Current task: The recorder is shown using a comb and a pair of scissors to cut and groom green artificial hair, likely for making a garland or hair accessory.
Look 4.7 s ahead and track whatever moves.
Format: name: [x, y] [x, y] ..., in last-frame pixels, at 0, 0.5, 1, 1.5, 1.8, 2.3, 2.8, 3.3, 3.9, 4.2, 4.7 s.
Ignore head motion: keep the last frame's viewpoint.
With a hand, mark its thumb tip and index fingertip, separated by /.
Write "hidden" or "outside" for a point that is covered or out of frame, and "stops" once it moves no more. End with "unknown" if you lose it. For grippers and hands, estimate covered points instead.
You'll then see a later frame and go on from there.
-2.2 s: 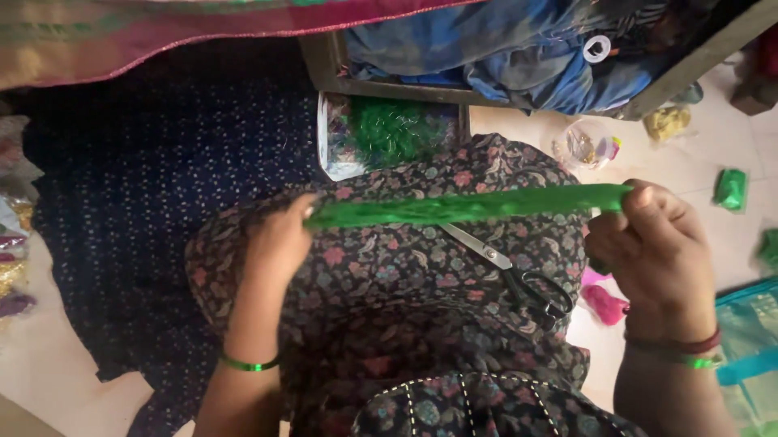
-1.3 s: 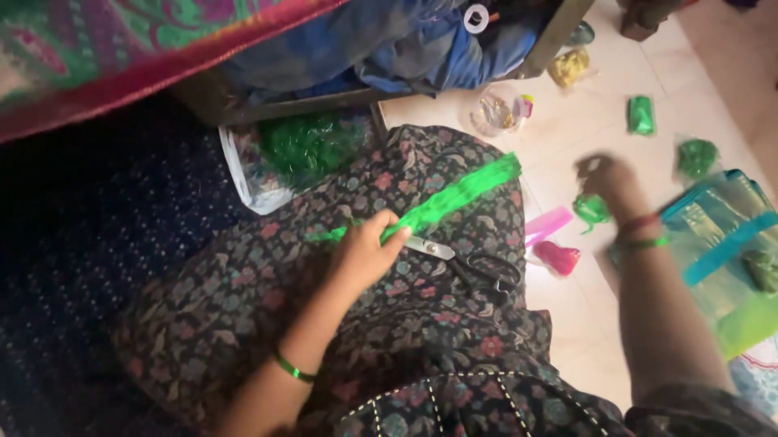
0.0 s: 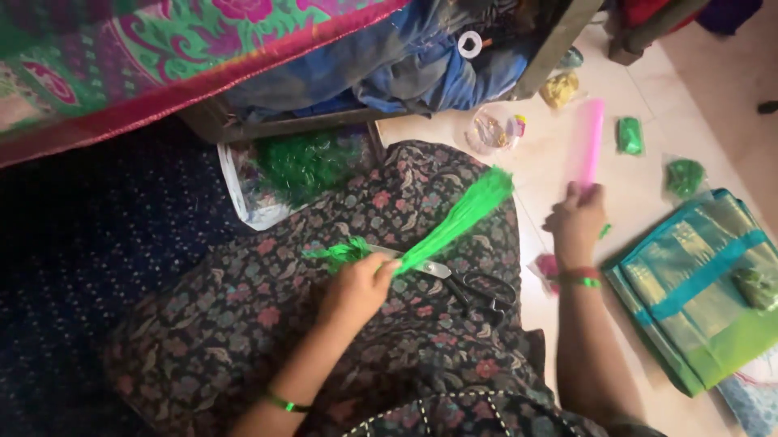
long green fiber bundle: [425, 248] [414, 231] [411, 242] [416, 240] [410, 239] [408, 242] [425, 241] [418, 240] [422, 247] [419, 244] [411, 242]
pink plastic comb: [588, 152] [450, 208] [555, 146] [545, 159] [555, 154] [456, 223] [563, 168] [484, 194] [500, 183] [469, 199] [584, 159]
left hand: [399, 266]/[392, 264] [376, 263]/[378, 250] [364, 272]/[368, 257] [364, 270]/[370, 255] [351, 268]/[355, 253] [359, 273]/[363, 255] [391, 274]/[401, 256] [365, 282]/[374, 264] [371, 292]/[383, 275] [361, 290]/[372, 273] [337, 289]/[347, 272]
right hand: [555, 192]/[556, 194] [512, 223]/[518, 214] [557, 192]/[555, 195] [535, 198]/[539, 198] [550, 203]/[550, 199] [527, 245]/[523, 240] [544, 212]/[546, 217] [525, 229]/[524, 221] [530, 217]/[532, 210] [519, 230]/[521, 216] [576, 208]/[573, 208]

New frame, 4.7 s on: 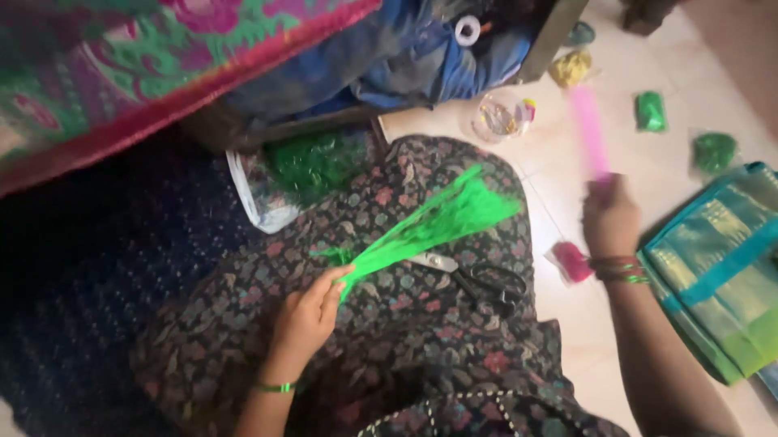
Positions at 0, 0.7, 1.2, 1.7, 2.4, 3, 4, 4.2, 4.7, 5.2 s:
long green fiber bundle: [413, 233] [410, 236] [419, 228] [500, 183] [429, 234] [434, 224] [399, 227] [409, 224] [415, 230] [410, 236]
pink plastic comb: [591, 140] [567, 190] [527, 255] [527, 255] [527, 255] [527, 255] hidden hidden [485, 183] [485, 166]
left hand: [341, 283]/[350, 265] [343, 275]/[349, 257] [348, 242]/[353, 207] [344, 256]/[332, 206] [384, 262]/[409, 276] [422, 257]/[431, 273] [334, 260]/[343, 234] [369, 237]/[352, 207] [369, 222]/[393, 214] [357, 238]/[376, 244]
right hand: [584, 190]/[581, 191] [571, 211]/[575, 216] [374, 268]/[360, 224] [633, 169]/[605, 180] [402, 278]/[403, 279] [427, 218]/[386, 229] [519, 223]/[520, 207] [521, 227]/[526, 213] [526, 202]/[525, 197] [530, 190]/[537, 187]

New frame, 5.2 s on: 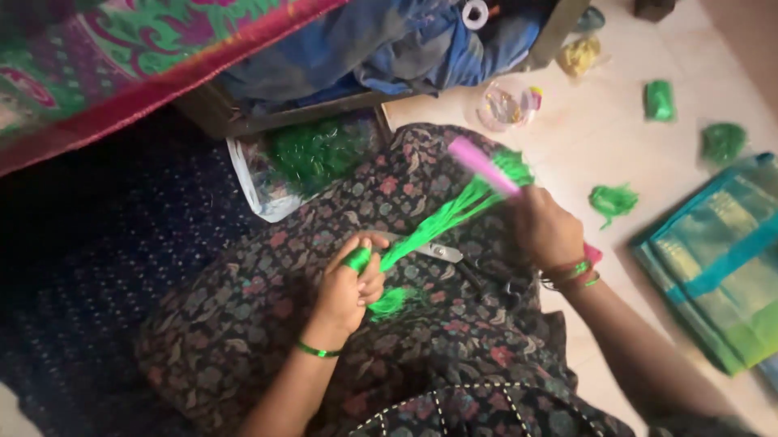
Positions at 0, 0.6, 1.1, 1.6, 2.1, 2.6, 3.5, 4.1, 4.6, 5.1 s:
long green fiber bundle: [413, 240] [425, 253] [425, 247] [413, 249] [413, 245] [408, 246] [408, 239] [401, 239] [399, 237] [415, 241]
pink plastic comb: [489, 170] [518, 156] [520, 156] [527, 168] [503, 170] [510, 156] [488, 180] [503, 161] [464, 203] [593, 148]
left hand: [359, 242]/[379, 249] [371, 251]/[388, 258] [380, 250]/[397, 257] [353, 253]/[372, 257] [352, 250]/[370, 254] [338, 243]/[357, 247] [325, 244]/[344, 246] [319, 245]/[337, 246] [322, 246]/[341, 248] [353, 250]/[372, 257]
right hand: [534, 196]/[541, 193] [540, 205]/[544, 203] [529, 187]/[537, 191] [551, 204]/[554, 203] [538, 200]/[546, 197] [528, 195]/[536, 190] [535, 210]/[539, 199] [533, 207]/[541, 206] [517, 233]/[519, 217] [569, 191]/[570, 193]

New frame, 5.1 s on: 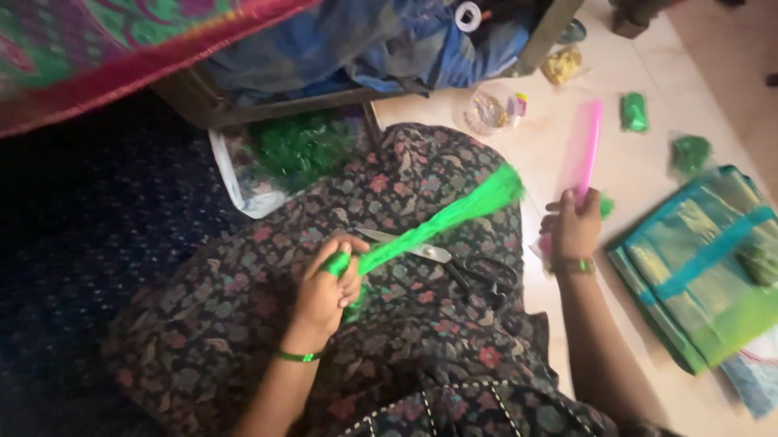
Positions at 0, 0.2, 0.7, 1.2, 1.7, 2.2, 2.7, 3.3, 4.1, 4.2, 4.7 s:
long green fiber bundle: [411, 239] [413, 240] [400, 235] [403, 241] [412, 251] [394, 240] [320, 248] [301, 296] [422, 239] [423, 233] [425, 216]
pink plastic comb: [586, 154] [478, 191] [534, 148] [640, 165] [537, 186] [543, 216] [528, 211] [528, 211] [528, 211] [537, 200] [542, 152]
left hand: [348, 247]/[367, 254] [343, 248]/[363, 254] [317, 243]/[337, 248] [324, 246]/[344, 252] [334, 250]/[354, 256] [319, 229]/[341, 234] [222, 235]/[254, 234] [219, 341]/[182, 300] [391, 253]/[397, 240] [390, 248]/[404, 224] [399, 214]/[413, 195]
right hand: [561, 195]/[563, 198] [527, 216]/[529, 209] [556, 217]/[553, 211] [615, 200]/[615, 204] [547, 223]/[551, 223] [544, 228]/[553, 222] [370, 263]/[371, 246] [398, 227]/[406, 251] [545, 200]/[558, 193] [533, 219]/[541, 207] [543, 206]/[551, 195]

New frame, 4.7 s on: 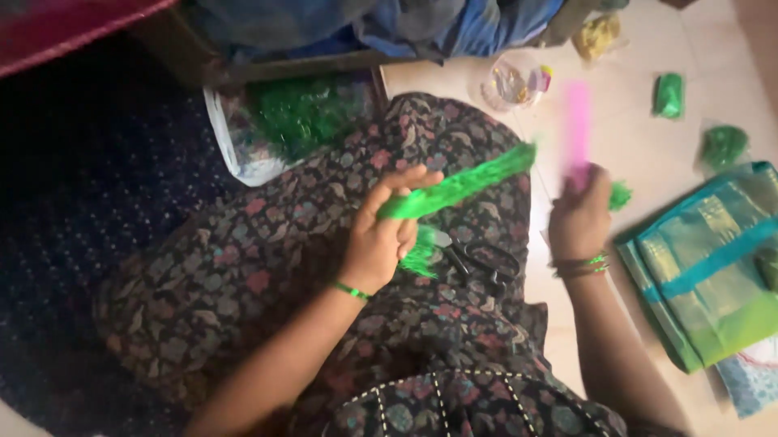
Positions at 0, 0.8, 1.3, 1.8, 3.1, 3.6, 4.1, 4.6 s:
long green fiber bundle: [432, 199] [428, 217] [428, 224] [422, 225] [411, 226] [414, 229] [412, 224] [408, 224]
pink plastic comb: [576, 136] [490, 171] [541, 128] [522, 149] [484, 170] [536, 132] [532, 158] [486, 196]
left hand: [403, 196]/[420, 175] [397, 228]/[405, 222] [387, 232]/[396, 225] [384, 237]/[392, 231] [350, 249]/[356, 243] [360, 247]/[365, 240] [359, 247]/[365, 244] [344, 244]/[351, 242]
right hand: [557, 190]/[566, 178] [514, 208]/[523, 186] [556, 170]/[560, 168] [547, 178]/[554, 179] [537, 188]/[540, 182] [536, 163]/[544, 161] [537, 190]/[543, 185] [518, 217]/[521, 200]

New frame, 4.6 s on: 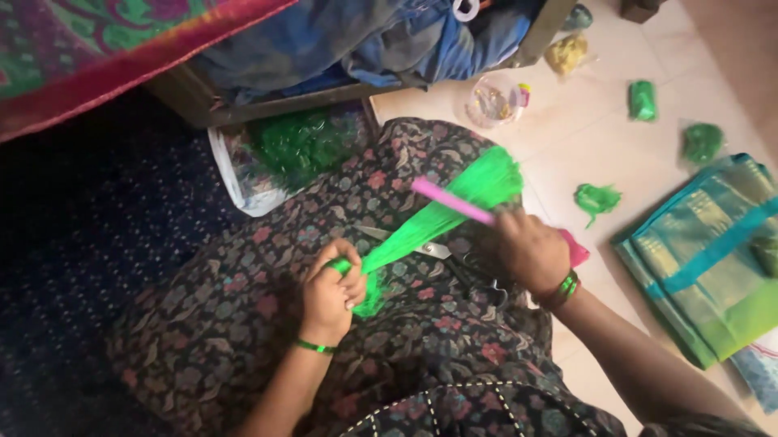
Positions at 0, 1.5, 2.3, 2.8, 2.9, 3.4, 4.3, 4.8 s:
long green fiber bundle: [404, 239] [399, 239] [389, 234] [385, 234] [386, 235] [382, 234] [384, 238] [395, 240]
pink plastic comb: [459, 204] [525, 152] [488, 169] [461, 206] [489, 184] [448, 219] [545, 204] hidden
left hand: [343, 262]/[349, 260] [331, 267]/[336, 262] [320, 268]/[326, 263] [309, 264]/[314, 260] [308, 266]/[313, 262] [309, 267]/[313, 261] [309, 269]/[312, 260] [310, 270]/[317, 275]
right hand: [510, 226]/[512, 210] [534, 193]/[542, 191] [526, 204]/[534, 200] [519, 228]/[519, 219] [523, 220]/[527, 216] [508, 243]/[503, 232] [550, 231]/[554, 224] [363, 283]/[334, 231]

